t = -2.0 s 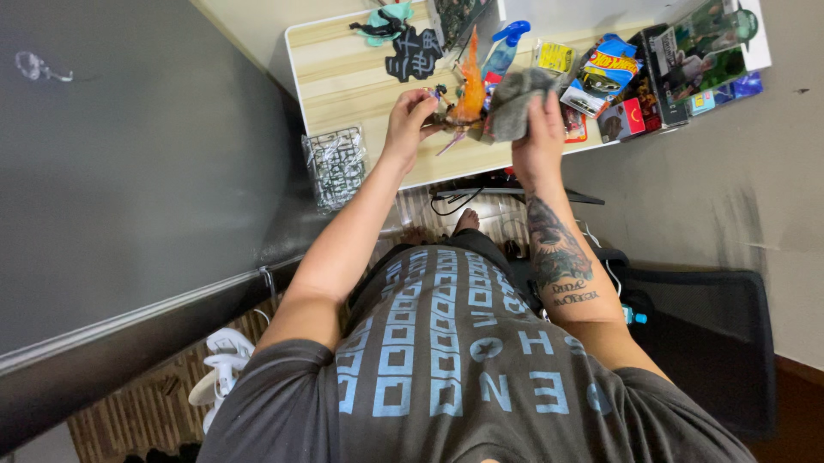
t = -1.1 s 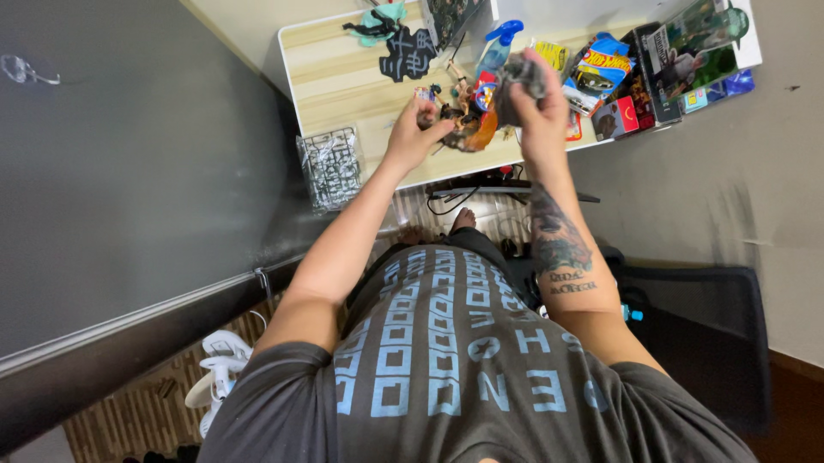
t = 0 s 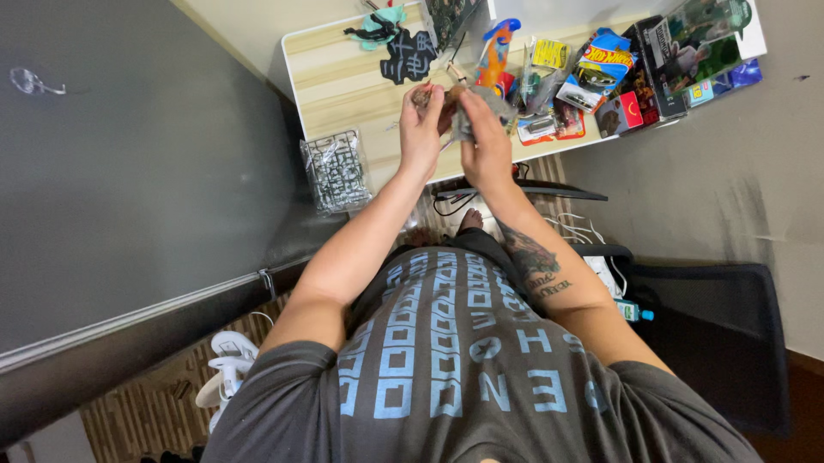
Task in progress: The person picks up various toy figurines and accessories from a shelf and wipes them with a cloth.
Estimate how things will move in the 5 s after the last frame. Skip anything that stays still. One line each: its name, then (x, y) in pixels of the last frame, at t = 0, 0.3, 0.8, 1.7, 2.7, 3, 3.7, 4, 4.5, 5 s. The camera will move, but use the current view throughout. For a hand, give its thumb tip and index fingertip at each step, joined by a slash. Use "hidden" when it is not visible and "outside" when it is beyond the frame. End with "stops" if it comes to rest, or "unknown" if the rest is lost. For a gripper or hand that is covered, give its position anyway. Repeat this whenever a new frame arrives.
grey cleaning cloth: (487, 111) (480, 102) (480, 117) (469, 95) (467, 102) (478, 132) (486, 86) (467, 95) (472, 101) (499, 86)
dark figurine base with orange flame: (474, 85) (462, 89) (466, 86) (494, 93) (472, 86) (447, 75) (489, 61) (453, 70) (469, 60) (468, 67)
left hand: (435, 94)/(431, 86) (423, 91)/(423, 85) (427, 93)/(425, 81) (463, 118)/(453, 88) (449, 114)/(444, 85) (430, 100)/(418, 74) (439, 91)/(435, 79) (404, 81)/(407, 80) (426, 88)/(425, 86) (424, 78)/(426, 76)
right hand: (471, 130)/(469, 93) (484, 130)/(473, 94) (478, 122)/(486, 90) (449, 125)/(485, 69) (486, 119)/(535, 54) (506, 109)/(540, 60) (431, 136)/(450, 80) (476, 113)/(513, 61) (428, 140)/(452, 79) (448, 129)/(482, 70)

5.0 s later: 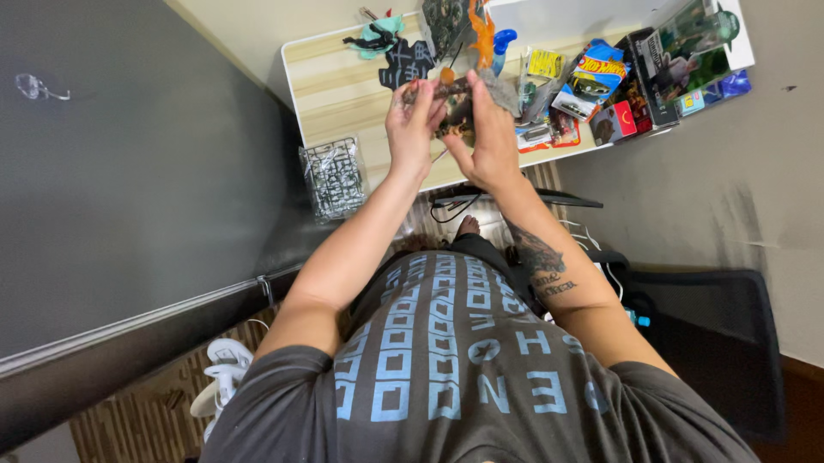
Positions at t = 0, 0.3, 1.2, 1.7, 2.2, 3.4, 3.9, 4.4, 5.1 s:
grey cleaning cloth: (497, 95) (475, 107) (453, 107) (463, 119) (481, 125) (396, 177) stops
dark figurine base with orange flame: (466, 77) (462, 79) (458, 72) (437, 73) (439, 134) (376, 164) (406, 151) (409, 160) (398, 138)
shirtless figurine with black hair and shorts: (453, 126) (453, 126) (453, 126) (453, 126) (453, 126) (453, 126) (453, 126) (455, 115) (453, 98)
left hand: (424, 88)/(425, 85) (414, 82)/(413, 74) (415, 86)/(418, 82) (397, 83)/(400, 79) (413, 117)/(418, 88) (345, 152)/(352, 147) (373, 135)/(384, 138) (375, 140)/(385, 143) (367, 115)/(383, 107)
right hand: (447, 137)/(481, 79) (453, 137)/(486, 80) (438, 140)/(479, 77) (443, 137)/(481, 78) (545, 86)/(525, 64) (404, 136)/(394, 130) (467, 148)/(469, 149) (457, 122)/(449, 141) (458, 110)/(463, 111)

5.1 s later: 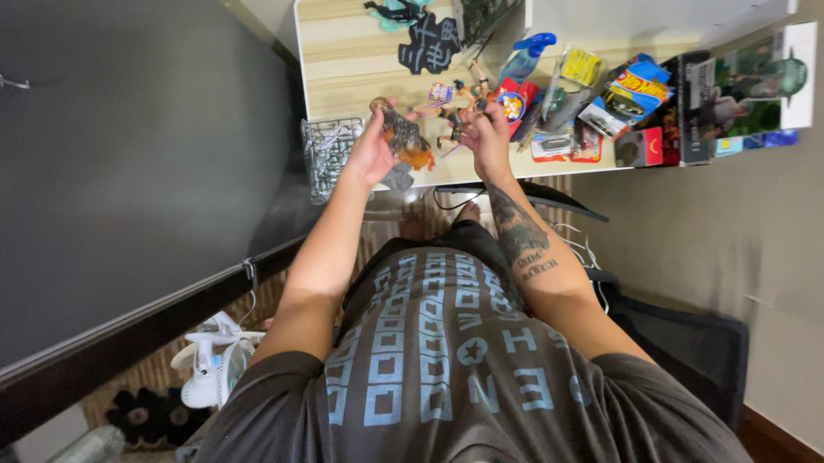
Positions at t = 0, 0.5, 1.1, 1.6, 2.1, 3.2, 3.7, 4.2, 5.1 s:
dark figurine base with orange flame: (406, 138) (426, 133) (442, 141) (438, 132) (436, 131) (443, 133) (440, 142) (437, 133) (465, 150)
shirtless figurine with black hair and shorts: (469, 116) (474, 127) (465, 135) (458, 132) (458, 127) (470, 132) (474, 139) (456, 102) (439, 132)
left hand: (375, 109)/(395, 100) (406, 109)/(441, 112) (422, 122)/(431, 96) (413, 113)/(419, 87) (414, 111)/(421, 85) (419, 114)/(427, 87) (425, 115)/(433, 90) (399, 103)/(409, 99) (455, 147)/(448, 127)
right hand: (475, 116)/(481, 116) (482, 124)/(487, 122) (478, 132)/(488, 130) (473, 130)/(483, 121) (473, 123)/(482, 113) (482, 131)/(495, 118) (483, 138)/(497, 127) (497, 137)/(499, 111) (460, 150)/(464, 127)

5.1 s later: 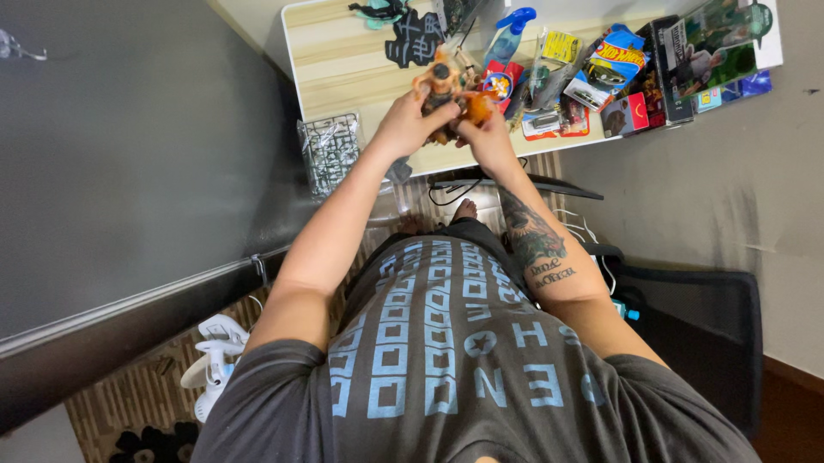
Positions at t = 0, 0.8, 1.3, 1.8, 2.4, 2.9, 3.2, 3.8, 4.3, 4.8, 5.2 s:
dark figurine base with orange flame: (463, 116) (458, 111) (458, 107) (463, 113) (450, 106) (446, 109) (448, 112) (451, 111) (452, 113) (453, 112) (455, 101)
shirtless figurine with black hair and shorts: (440, 87) (431, 81) (420, 76) (439, 84) (409, 59) (403, 65) (410, 73) (394, 64) (398, 70) (407, 66) (413, 55)
left hand: (455, 110)/(446, 94) (448, 95)/(447, 77) (441, 88)/(439, 70) (458, 99)/(447, 75) (420, 68)/(432, 65) (408, 65)/(439, 73) (410, 76)/(440, 77) (404, 71)/(424, 66) (402, 69)/(431, 68) (420, 70)/(430, 77) (434, 65)/(435, 69)
right hand: (458, 118)/(460, 96) (452, 121)/(457, 89) (453, 120)/(457, 91) (452, 120)/(454, 97) (459, 107)/(465, 73) (456, 119)/(462, 77) (460, 122)/(463, 80) (468, 122)/(472, 77) (470, 120)/(470, 79) (478, 111)/(466, 81) (481, 100)/(469, 80)

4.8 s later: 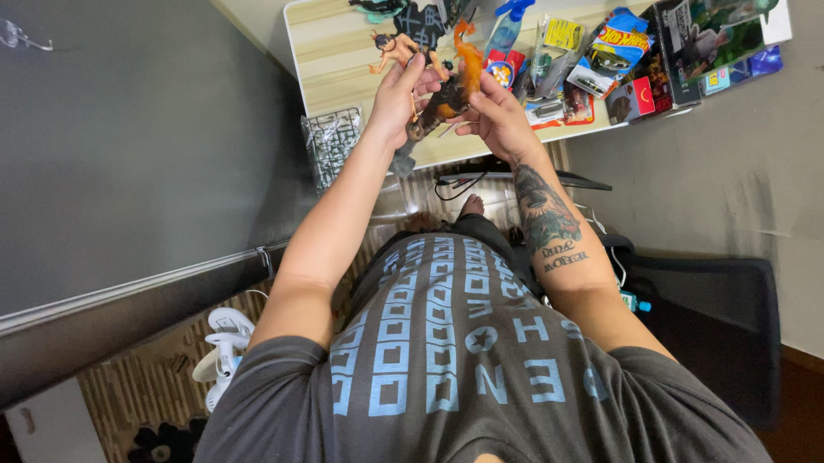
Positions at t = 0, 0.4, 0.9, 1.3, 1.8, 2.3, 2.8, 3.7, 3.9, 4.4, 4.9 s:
dark figurine base with orange flame: (451, 98) (454, 88) (474, 61) (487, 49) (483, 55) (474, 70) (475, 88) (411, 103) (393, 90) (356, 64) (341, 45)
shirtless figurine with black hair and shorts: (404, 53) (412, 42) (444, 6) (471, 3) (482, 18) (484, 53) (473, 57) (406, 77) (382, 67) (345, 46) (335, 29)
left hand: (417, 56)/(427, 64) (431, 51)/(433, 57) (464, 21)/(460, 26) (484, 26)/(472, 3) (439, 63)/(448, 45) (433, 82)/(445, 57) (439, 95)/(448, 85) (401, 123)/(401, 114) (391, 109)/(388, 104) (366, 79)/(360, 74) (351, 62)/(335, 56)
right hand: (475, 95)/(463, 66) (479, 85)/(467, 66) (498, 60)/(489, 35) (506, 50)/(499, 21) (507, 52)/(512, 13) (484, 58)/(484, 38) (480, 75)/(481, 64) (426, 133)/(428, 112) (412, 129)/(412, 111) (408, 105)/(411, 91) (418, 107)/(418, 98)

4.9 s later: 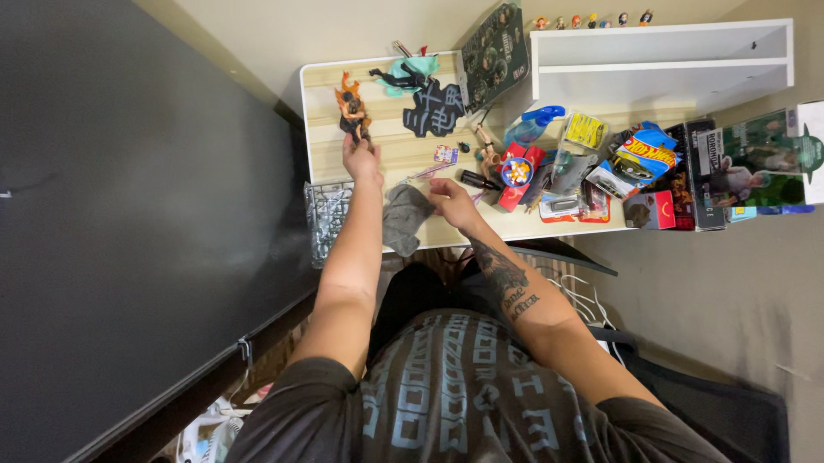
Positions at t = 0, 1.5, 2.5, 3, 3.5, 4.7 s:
grey cleaning cloth: (406, 217) (488, 222) (510, 202) (515, 209) (546, 188) (473, 234)
swordsman figurine with translucent sword effects: (488, 152) (488, 152) (477, 155) (467, 149) (452, 155) (444, 210)
left hand: (364, 138)/(348, 129) (483, 192)/(482, 194) (479, 158)/(482, 142) (469, 160)/(463, 141) (448, 163)/(451, 147) (445, 202)/(450, 200)
right hand: (429, 195)/(430, 183) (493, 226)/(488, 214) (517, 211)/(509, 198) (522, 211)/(515, 196) (554, 185)/(549, 168) (472, 216)/(464, 215)

